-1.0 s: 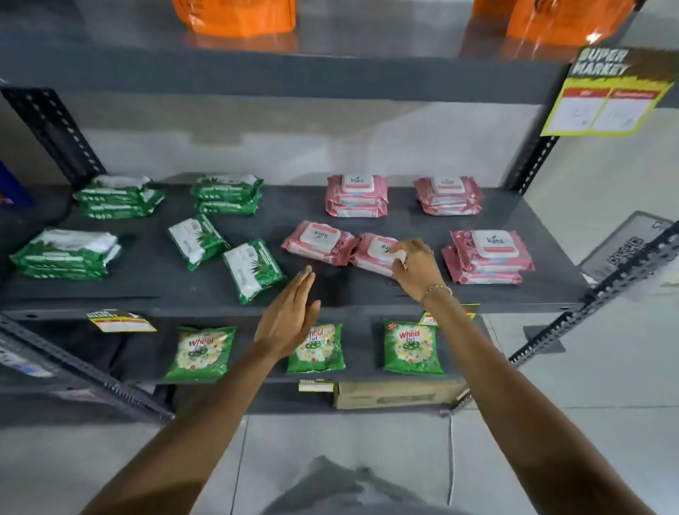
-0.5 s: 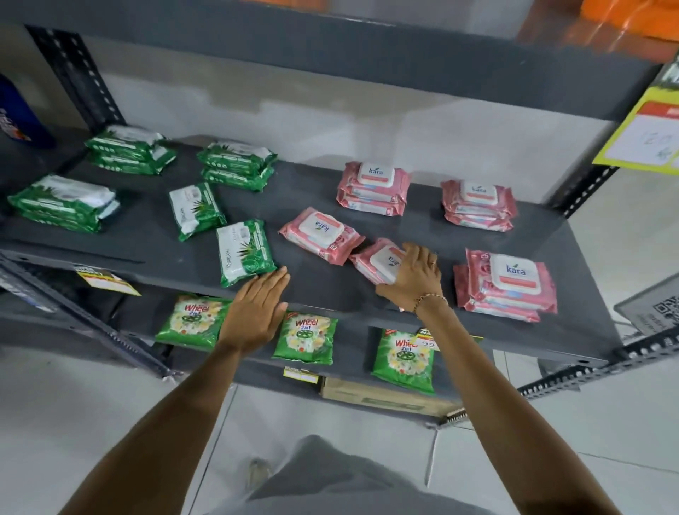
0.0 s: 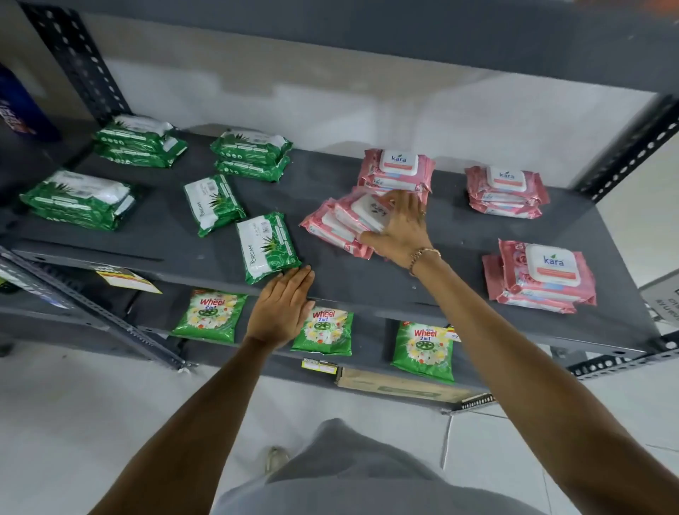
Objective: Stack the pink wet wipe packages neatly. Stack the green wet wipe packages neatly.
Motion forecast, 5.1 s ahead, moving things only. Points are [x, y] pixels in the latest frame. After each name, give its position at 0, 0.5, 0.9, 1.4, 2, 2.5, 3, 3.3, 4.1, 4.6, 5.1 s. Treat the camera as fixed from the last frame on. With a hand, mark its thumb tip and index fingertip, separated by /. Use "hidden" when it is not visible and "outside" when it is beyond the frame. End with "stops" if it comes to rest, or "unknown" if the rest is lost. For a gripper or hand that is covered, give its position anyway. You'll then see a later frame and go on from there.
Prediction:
pink wet wipe package: [366, 212] [342, 210] [348, 209] [373, 227] [366, 223] [395, 237] stops
pink wet wipe package: [334, 229] [334, 229] [344, 232] [361, 259] [374, 255] [391, 269] [394, 271] [388, 270] stops
green wet wipe package: [267, 245] [267, 245] [267, 245] [267, 245] [267, 245] [267, 245] [267, 245] [267, 245] [262, 236] [195, 191] [192, 190]
left hand: [311, 294]/[305, 276] [331, 296]/[331, 272] [330, 213]/[338, 233] [352, 209]/[354, 229] [350, 222]/[361, 242] [373, 222]/[382, 243] [378, 220]/[385, 245] [336, 222]/[328, 210] [150, 266]/[152, 260] [156, 270]/[154, 254] [145, 238]/[153, 247]
right hand: [358, 236]/[387, 199] [348, 201]/[358, 196] [363, 204]/[371, 208] [375, 238]/[374, 262] [389, 217]/[393, 231] [413, 246]/[417, 267] [419, 247]/[420, 267] [428, 215]/[426, 216] [246, 260]/[285, 231] [187, 212]/[218, 183] [165, 198]/[218, 176]

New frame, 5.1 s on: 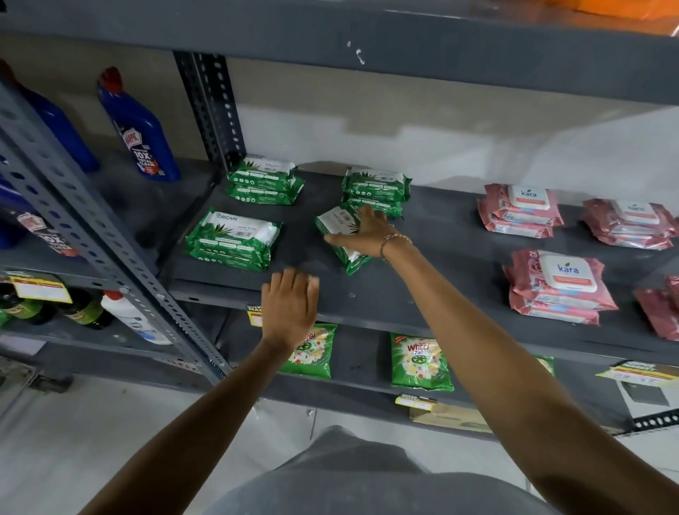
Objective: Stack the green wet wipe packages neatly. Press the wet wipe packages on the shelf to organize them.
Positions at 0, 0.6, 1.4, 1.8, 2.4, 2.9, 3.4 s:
green wet wipe package: [345, 229] [366, 240] [366, 243] [366, 249] [366, 252] [375, 255] [375, 255]
green wet wipe package: [344, 251] [353, 265] [364, 269] [363, 275] [363, 278] [370, 280] [370, 280]
left hand: [311, 279]/[305, 287] [355, 227]/[346, 235] [348, 230]/[343, 243] [347, 235]/[333, 242] [346, 236]/[319, 247] [366, 216]/[361, 205] [389, 243]/[371, 220]
right hand: [327, 238]/[360, 214] [358, 241]/[369, 260] [377, 238]/[395, 253] [383, 242]/[392, 263] [383, 246]/[392, 268] [488, 232]/[479, 242] [543, 261]/[539, 251]

